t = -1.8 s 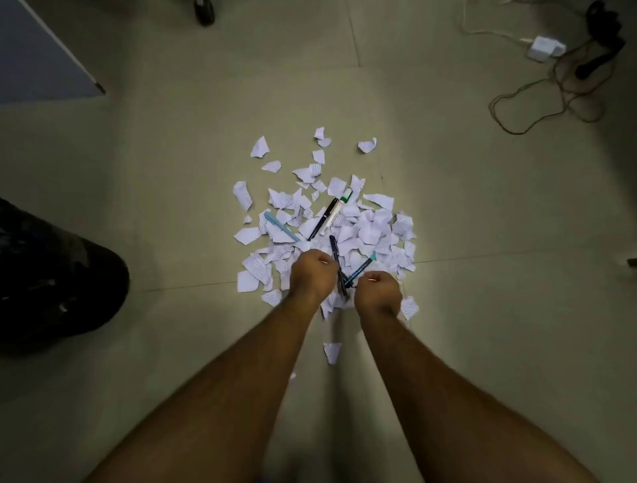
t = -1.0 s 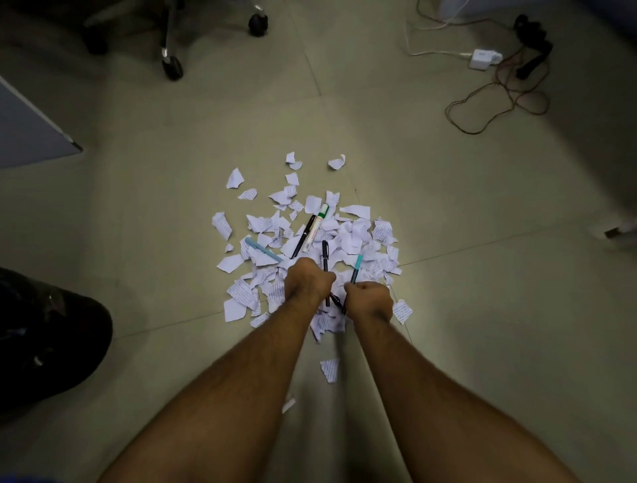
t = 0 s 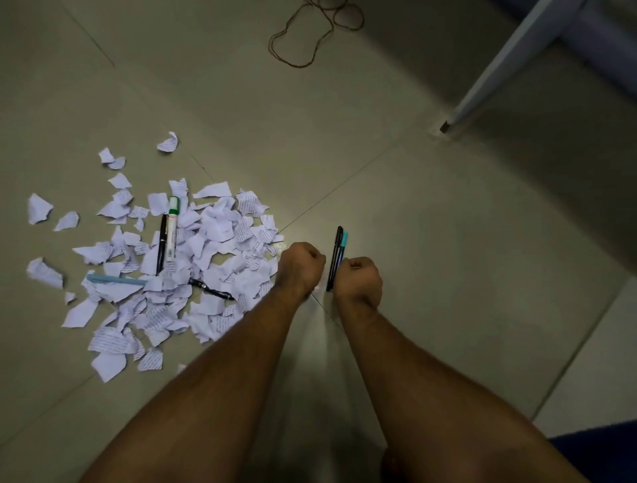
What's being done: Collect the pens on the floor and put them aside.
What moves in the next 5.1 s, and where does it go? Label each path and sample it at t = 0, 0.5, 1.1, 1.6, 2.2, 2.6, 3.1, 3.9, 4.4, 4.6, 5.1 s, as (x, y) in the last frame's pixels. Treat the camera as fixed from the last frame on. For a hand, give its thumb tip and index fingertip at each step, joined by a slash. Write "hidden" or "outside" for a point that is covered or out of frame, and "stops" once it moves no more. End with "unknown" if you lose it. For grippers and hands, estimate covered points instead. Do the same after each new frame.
black pen with gold trim: (161, 244) (161, 244) (160, 239) (164, 234) (331, 248) (355, 249) (357, 254) stops
black pen with silver trim: (211, 290) (202, 290) (198, 286) (201, 267) (341, 253) (365, 257) stops
light blue pen: (116, 280) (116, 280) (116, 280) (116, 280) (116, 280) (116, 280) (116, 280) (117, 276) (133, 247) (147, 232) (298, 231)
white marker with green cap: (171, 229) (171, 229) (171, 229) (171, 229) (171, 229) (171, 229) (171, 229) (168, 226) (160, 230) (168, 224) (315, 233)
left hand: (323, 252)/(322, 261) (182, 277)/(186, 283) (163, 260)/(151, 263) (169, 254)/(170, 259) (320, 275)/(320, 276) (353, 269)/(348, 268) (252, 263)/(258, 269) (151, 276)/(135, 286) (145, 267)/(144, 280) (156, 264)/(154, 270) (301, 264)/(298, 268)
right hand: (350, 259)/(349, 265) (217, 286)/(217, 285) (199, 290)/(210, 287) (197, 283)/(200, 287) (334, 268)/(337, 267) (364, 274)/(365, 272) (285, 251)/(284, 254) (169, 255)/(185, 239) (162, 264)/(165, 268) (177, 261)/(177, 259) (304, 273)/(306, 268)

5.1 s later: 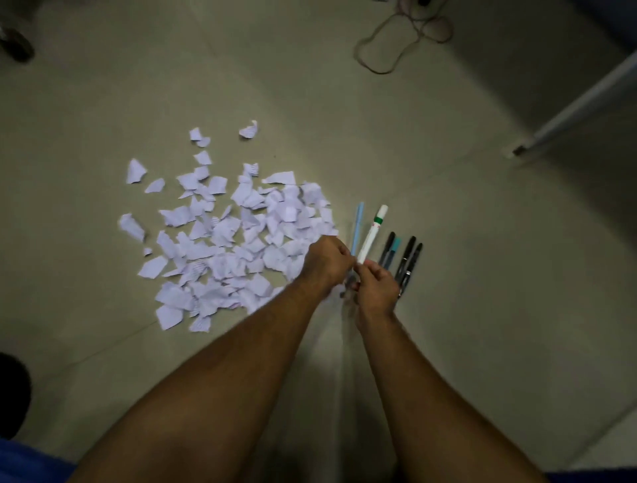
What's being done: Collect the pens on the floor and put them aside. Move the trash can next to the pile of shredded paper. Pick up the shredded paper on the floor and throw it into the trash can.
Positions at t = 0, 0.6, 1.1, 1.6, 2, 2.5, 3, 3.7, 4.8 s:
light blue pen: (356, 229) (432, 274) (423, 279) stops
white marker with green cap: (372, 234) (439, 276) stops
black lined trash can: (12, 393) (12, 393) (12, 393) (12, 393) outside outside outside outside outside
handful of torn paper: hidden hidden hidden hidden hidden hidden hidden (253, 274) (199, 257)
left hand: (355, 260)/(351, 264) (428, 295)/(419, 292) (354, 250)/(353, 254) (10, 320)/(29, 328) outside outside outside (255, 287)/(221, 258) (163, 285)/(176, 280)
right hand: (354, 269)/(357, 265) (423, 303)/(426, 299) (371, 261)/(367, 259) (21, 295)/(29, 302) outside outside outside (255, 287)/(272, 247) (205, 259)/(207, 255)

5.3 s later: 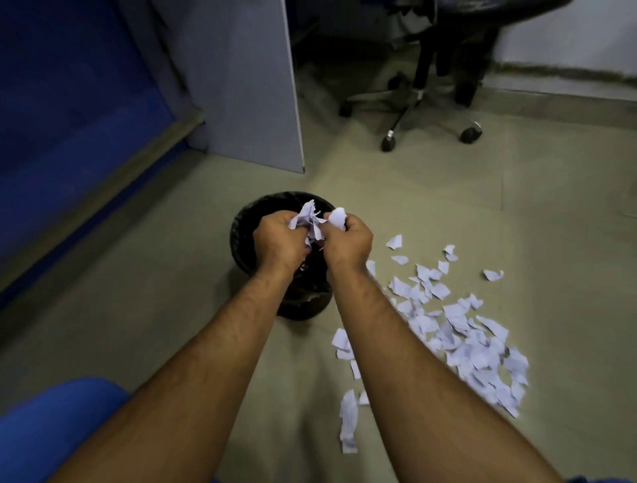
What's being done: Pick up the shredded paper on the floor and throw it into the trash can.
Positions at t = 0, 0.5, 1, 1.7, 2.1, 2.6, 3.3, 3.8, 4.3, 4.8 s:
handful of torn paper: (316, 221) (294, 259) (294, 259) (294, 259) (294, 259) (294, 259) (294, 259) (294, 259) hidden hidden
handful of torn paper: hidden hidden hidden hidden (443, 359) (427, 377) (405, 319) (304, 226) (296, 255) (296, 255)
left hand: (310, 213)/(310, 234) (290, 231)/(286, 217) (307, 215)/(318, 211) (400, 277)/(404, 274) (434, 364)/(428, 337) (415, 382)/(421, 368) (403, 307)/(407, 306) (292, 226)/(296, 230) (284, 226)/(295, 224) (386, 260)/(391, 254)
right hand: (316, 221)/(322, 225) (301, 219)/(307, 212) (338, 221)/(331, 205) (416, 282)/(418, 271) (454, 377)/(472, 365) (436, 385)/(438, 377) (413, 312)/(411, 314) (300, 228)/(299, 230) (307, 233)/(296, 228) (406, 272)/(402, 268)

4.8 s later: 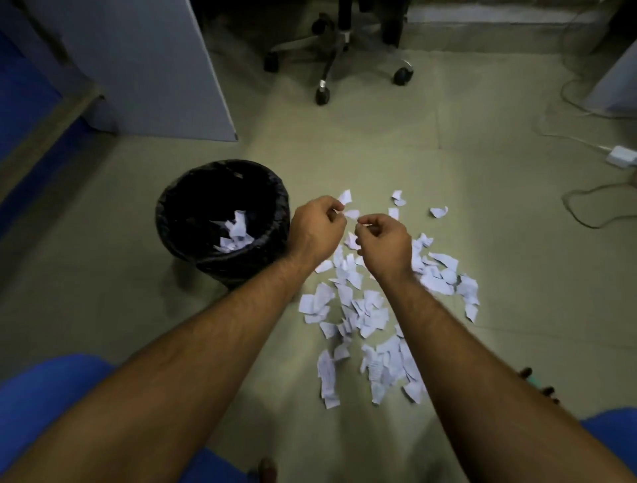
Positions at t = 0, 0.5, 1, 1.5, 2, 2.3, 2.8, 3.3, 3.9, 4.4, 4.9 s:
handful of torn paper: hidden (376, 354) (370, 348) (372, 351) (364, 355) (363, 321) (267, 194) (241, 232) stops
left hand: (337, 217)/(342, 211) (347, 339)/(317, 335) (360, 334)/(357, 292) (359, 380)/(369, 336) (351, 343)/(350, 336) (345, 312)/(351, 309) (256, 197)/(259, 209) (225, 214)/(230, 211) (351, 294)/(356, 277) (341, 402)/(346, 392) (372, 394)/(364, 384)
right hand: (360, 226)/(356, 223) (392, 353)/(429, 357) (383, 343)/(419, 323) (376, 379)/(389, 340) (389, 359)/(383, 354) (379, 320)/(376, 315) (268, 191)/(266, 195) (242, 216)/(238, 197) (378, 271)/(374, 276) (372, 396)/(390, 397) (382, 386)/(390, 380)

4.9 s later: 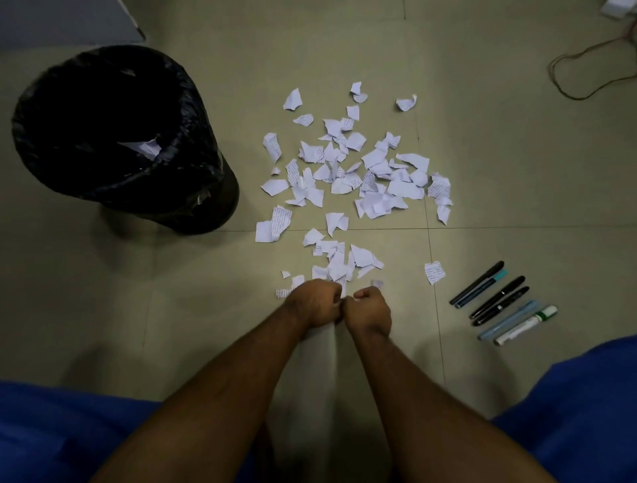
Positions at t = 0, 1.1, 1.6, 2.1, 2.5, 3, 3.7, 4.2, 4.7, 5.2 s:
handful of torn paper: (343, 271) (338, 238) (338, 220) (346, 202) (339, 215) (334, 229) (292, 123) (124, 84) (142, 150) (142, 150)
left hand: (341, 310)/(332, 302) (308, 258)/(301, 240) (300, 224)/(294, 199) (330, 202)/(324, 165) (326, 256)/(334, 204) (313, 226)/(316, 219) (263, 112)/(277, 114) (106, 85)/(105, 93) (101, 103)/(97, 95) (267, 153)/(274, 144)
right hand: (351, 301)/(359, 294) (332, 264)/(371, 241) (350, 220)/(392, 193) (354, 198)/(386, 166) (337, 227)/(346, 188) (352, 214)/(348, 213) (304, 113)/(295, 126) (98, 69)/(119, 75) (123, 85)/(119, 67) (301, 140)/(297, 127)

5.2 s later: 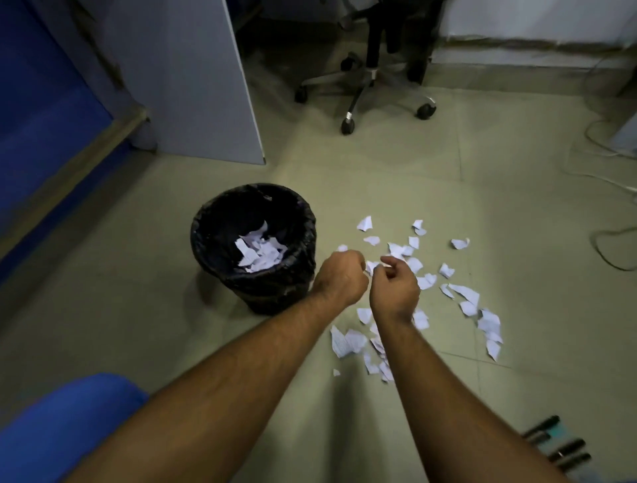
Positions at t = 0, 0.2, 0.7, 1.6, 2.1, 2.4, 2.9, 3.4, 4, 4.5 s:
handful of torn paper: (366, 342) (366, 342) (394, 327) (391, 327) (391, 322) (385, 277) (273, 213) (252, 241) stops
handful of torn paper: hidden hidden hidden (397, 381) (397, 381) (397, 381) hidden hidden (398, 374) (401, 337)
left hand: (357, 274)/(361, 267) (368, 325)/(360, 319) (387, 332)/(378, 325) (379, 336)/(379, 327) (374, 320)/(376, 315) (376, 275)/(374, 273) (260, 212)/(261, 211) (304, 223)/(311, 218) (391, 374)/(390, 353) (394, 341)/(396, 328)
right hand: (384, 270)/(382, 259) (389, 327)/(399, 319) (391, 343)/(404, 331) (397, 336)/(398, 328) (401, 325)/(399, 328) (392, 282)/(390, 283) (265, 211)/(273, 220) (313, 213)/(311, 211) (415, 363)/(418, 362) (410, 342)/(408, 343)

